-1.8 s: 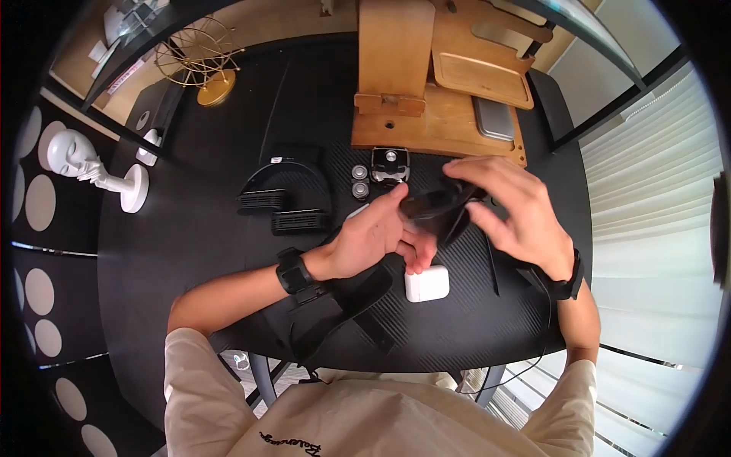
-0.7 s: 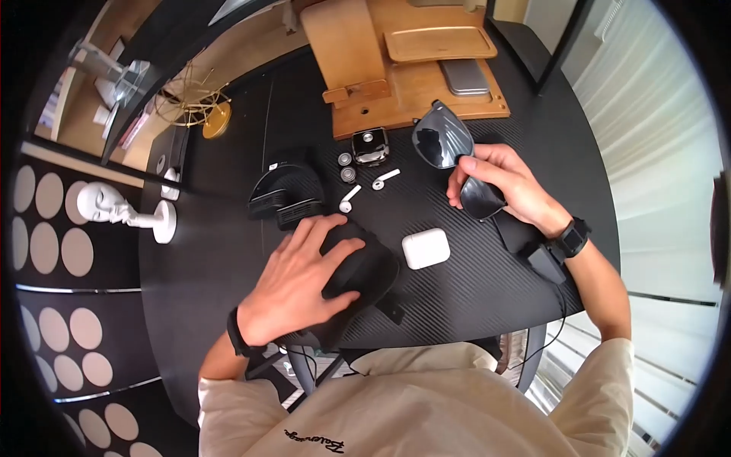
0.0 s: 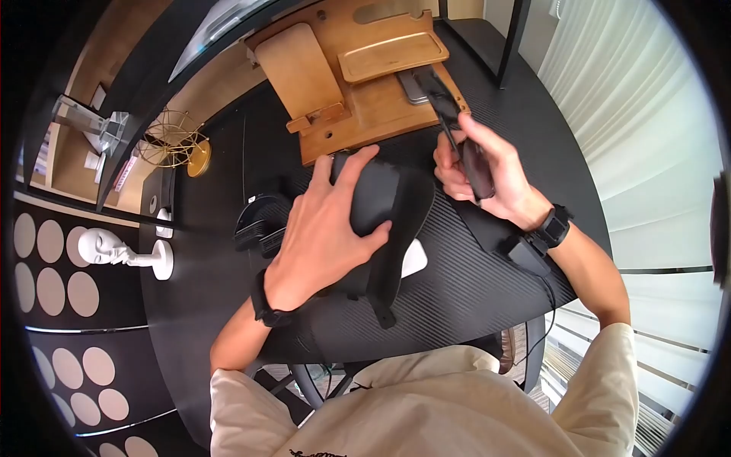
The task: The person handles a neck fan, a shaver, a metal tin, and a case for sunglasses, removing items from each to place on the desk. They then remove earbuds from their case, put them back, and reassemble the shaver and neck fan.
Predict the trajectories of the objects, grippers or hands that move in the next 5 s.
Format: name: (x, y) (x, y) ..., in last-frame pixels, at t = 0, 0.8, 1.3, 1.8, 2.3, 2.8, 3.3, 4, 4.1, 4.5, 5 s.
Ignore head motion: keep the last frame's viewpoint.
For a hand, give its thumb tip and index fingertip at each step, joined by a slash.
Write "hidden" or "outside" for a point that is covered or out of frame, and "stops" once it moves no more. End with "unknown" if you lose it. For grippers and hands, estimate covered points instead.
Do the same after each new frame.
black sunglasses: (459, 139) (408, 147) (412, 152) hidden hidden hidden hidden hidden hidden hidden hidden
black leather sunglasses case: (377, 228) (372, 163) (396, 183) (403, 191) (374, 150) (367, 165) (366, 164) (386, 188) (387, 189) (391, 193) (392, 195)
white earbud charging case: (413, 258) (441, 253) (471, 301) stops
left hand: (379, 227)/(372, 152) (375, 164)/(338, 96) (420, 185)/(375, 121) (426, 185)/(387, 115) (361, 133)/(325, 95) (355, 143)/(358, 120) (364, 147)/(350, 112) (392, 170)/(378, 134) (390, 167)/(382, 136) (386, 157)/(399, 141) (378, 148)/(400, 138)
right hand: (468, 112)/(444, 165) (409, 179)/(443, 196) (416, 193)/(428, 201) (422, 195)/(416, 196) (455, 122)/(446, 105) (416, 174)/(390, 174) (434, 165)/(412, 162) (412, 221)/(408, 207) (412, 225)/(410, 208) (408, 220)/(414, 216) (406, 201)/(414, 201)

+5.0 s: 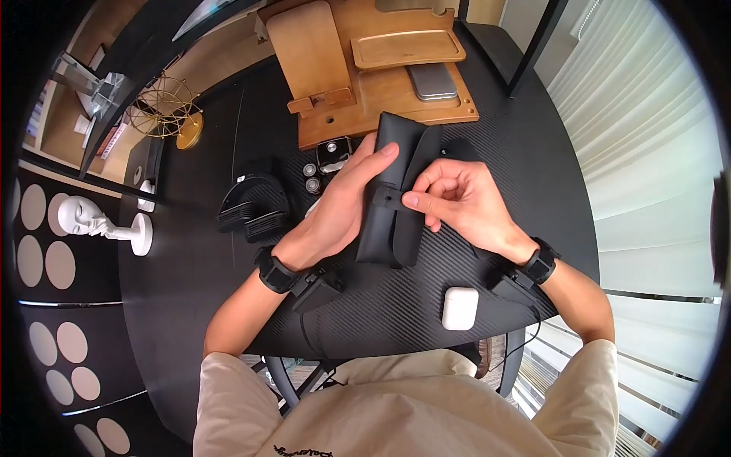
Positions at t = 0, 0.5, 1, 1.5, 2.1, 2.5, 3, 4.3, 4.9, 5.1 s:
black leather sunglasses case: (395, 192) (398, 192) (373, 166) (396, 123) (418, 47) (413, 43) stops
white earbud charging case: (460, 307) (460, 307) (460, 307) (460, 307) (460, 307) (460, 307) (460, 307) (455, 311) (407, 239) (393, 204)
white wireless earbud: (312, 211) (312, 211) (312, 211) (312, 211) (312, 211) (312, 211) (312, 211) (343, 195) (408, 167) (412, 156)
left hand: (390, 141)/(410, 135) (392, 195)/(408, 136) (359, 154)/(386, 126) (327, 131)/(351, 106) (428, 255)/(439, 247) (422, 254)/(433, 245) (418, 250)/(429, 246) (421, 322)/(452, 317) (418, 276)/(433, 233) (399, 204)/(407, 182)
right hand: (408, 200)/(415, 202) (409, 197)/(424, 200) (413, 196)/(413, 167) (462, 122)/(444, 118) (472, 41)/(463, 47) (456, 56)/(458, 39) (402, 72)/(394, 63) (358, 191)/(355, 181) (415, 169)/(408, 163) (425, 162)/(419, 156)

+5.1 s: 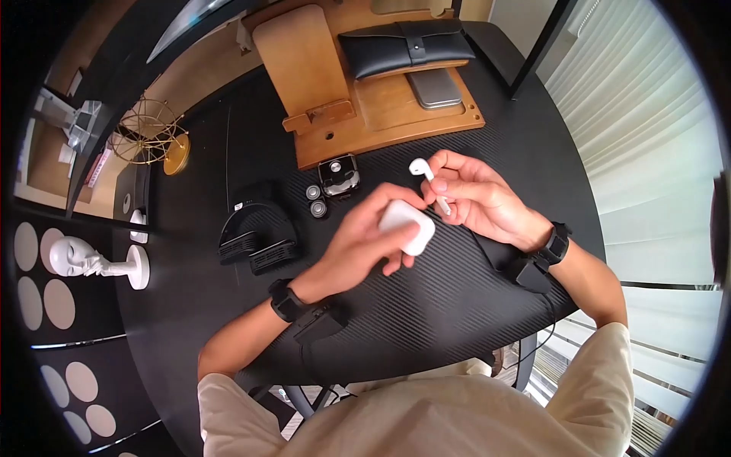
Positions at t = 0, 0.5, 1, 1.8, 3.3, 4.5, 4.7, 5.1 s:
white earbud charging case: (408, 227) (408, 222) (412, 216) (407, 222) (382, 236) (384, 239) (382, 239) (386, 246)
white wireless earbud: (426, 177) (440, 208) (440, 195) (423, 209) (417, 195) (423, 251) stops
white wireless earbud: (364, 207) (364, 207) (364, 207) (364, 207) (364, 207) (420, 189) (422, 201) (422, 226)
left hand: (416, 230)/(422, 204) (409, 226)/(411, 201) (405, 220)/(400, 194) (378, 191)/(403, 198) (378, 187)/(389, 227) (378, 184)/(387, 238) (380, 182)/(391, 237) (385, 191)/(393, 242)
right hand: (441, 183)/(434, 176) (438, 188)/(422, 189) (428, 219)/(419, 203) (424, 230)/(407, 209) (432, 201)/(417, 176) (431, 211)/(415, 201) (442, 215)/(408, 178) (442, 229)/(407, 215)

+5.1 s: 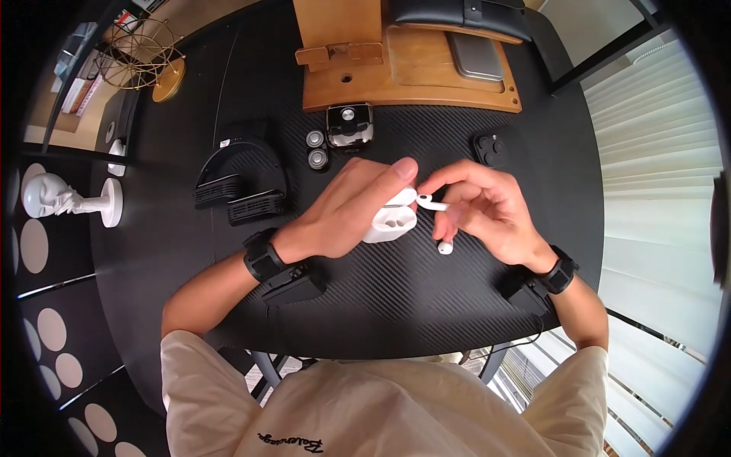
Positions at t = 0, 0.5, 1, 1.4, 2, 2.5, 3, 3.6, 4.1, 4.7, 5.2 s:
white wireless earbud: (445, 246) (445, 246) (445, 246) (445, 246) (445, 246) (445, 246) (445, 246) (445, 246) (427, 249) (418, 234) (414, 226)
white wireless earbud: (431, 202) (436, 210) (461, 189) (450, 199) (432, 216) (429, 220) (414, 226) (404, 204) (407, 200) (413, 214) hidden
left hand: (409, 157)/(400, 217) (417, 167)/(412, 219) (411, 160)/(402, 218) (409, 162)/(403, 217) (418, 174)/(405, 217) (429, 188)/(417, 216) (426, 192)/(419, 219) (402, 156)/(405, 210) (401, 156)/(409, 206) (422, 166)/(409, 212) (422, 182)/(406, 210)
right hand: (459, 214)/(425, 190) (436, 211)/(421, 203) (448, 191)/(434, 204) (455, 182)/(436, 217) (442, 226)/(431, 208) (439, 233)/(424, 209) (432, 231)/(422, 214) (434, 256)/(445, 237) (445, 266)/(438, 251) (444, 238)/(425, 215) (444, 226)/(426, 201)

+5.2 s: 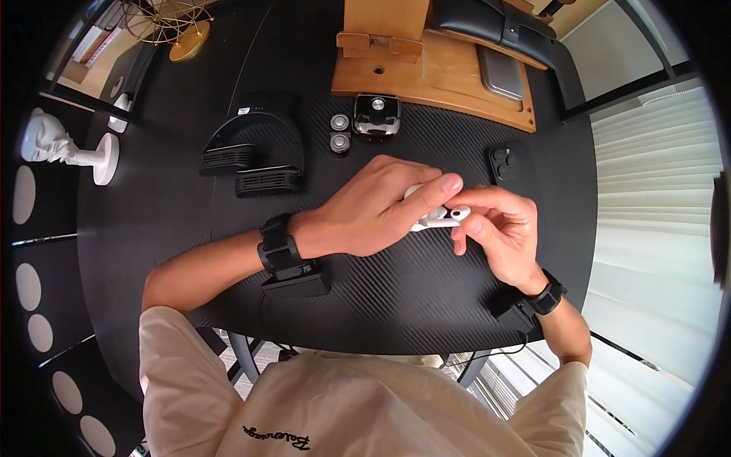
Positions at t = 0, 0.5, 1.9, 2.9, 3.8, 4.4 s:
white earbud charging case: (425, 213) (424, 214) (423, 222) (423, 211) (416, 200) (422, 203)
white wireless earbud: (450, 217) (448, 217) (431, 231) (415, 219) (414, 195) hidden
left hand: (451, 180)/(424, 205) (456, 181)/(432, 208) (456, 195)/(423, 215) (439, 157)/(423, 212) (427, 140)/(430, 201) (440, 176)/(447, 175)
right hand: (462, 225)/(448, 199) (456, 229)/(448, 198) (430, 244)/(428, 214) (431, 236)/(415, 209) (449, 214)/(435, 189) (441, 221)/(443, 171)

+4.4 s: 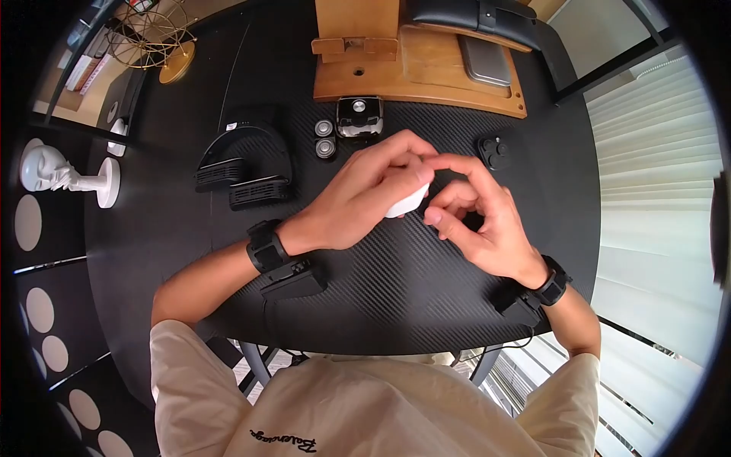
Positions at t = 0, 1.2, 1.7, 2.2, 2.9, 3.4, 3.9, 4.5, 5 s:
white earbud charging case: (408, 200) (432, 159) (443, 201) (452, 201) (476, 212) (476, 212) (476, 212) hidden hidden
black and chrome shaver body: (360, 118) (360, 118) (360, 118) (379, 121) (439, 201) (469, 164) (466, 161) (457, 206) (454, 205)
twin rotary shaver head: (324, 138) (324, 138) (324, 138) hidden hidden (326, 173) (368, 175) (391, 193) (385, 175)
left hand: (423, 170)/(434, 169) (426, 194)/(433, 146) (426, 197)/(428, 192) (392, 181)/(416, 146) (430, 226)/(479, 180) (331, 183)/(360, 134) (354, 190)/(395, 153) (426, 159)/(423, 175) (425, 189)/(427, 183)
right hand: (433, 216)/(429, 165) (455, 197)/(442, 176) (462, 200)/(455, 197) (456, 194)/(452, 182) (438, 220)/(446, 179) (475, 177)/(478, 174) (466, 179)/(478, 170) (450, 212)/(451, 196) (442, 212)/(446, 192)

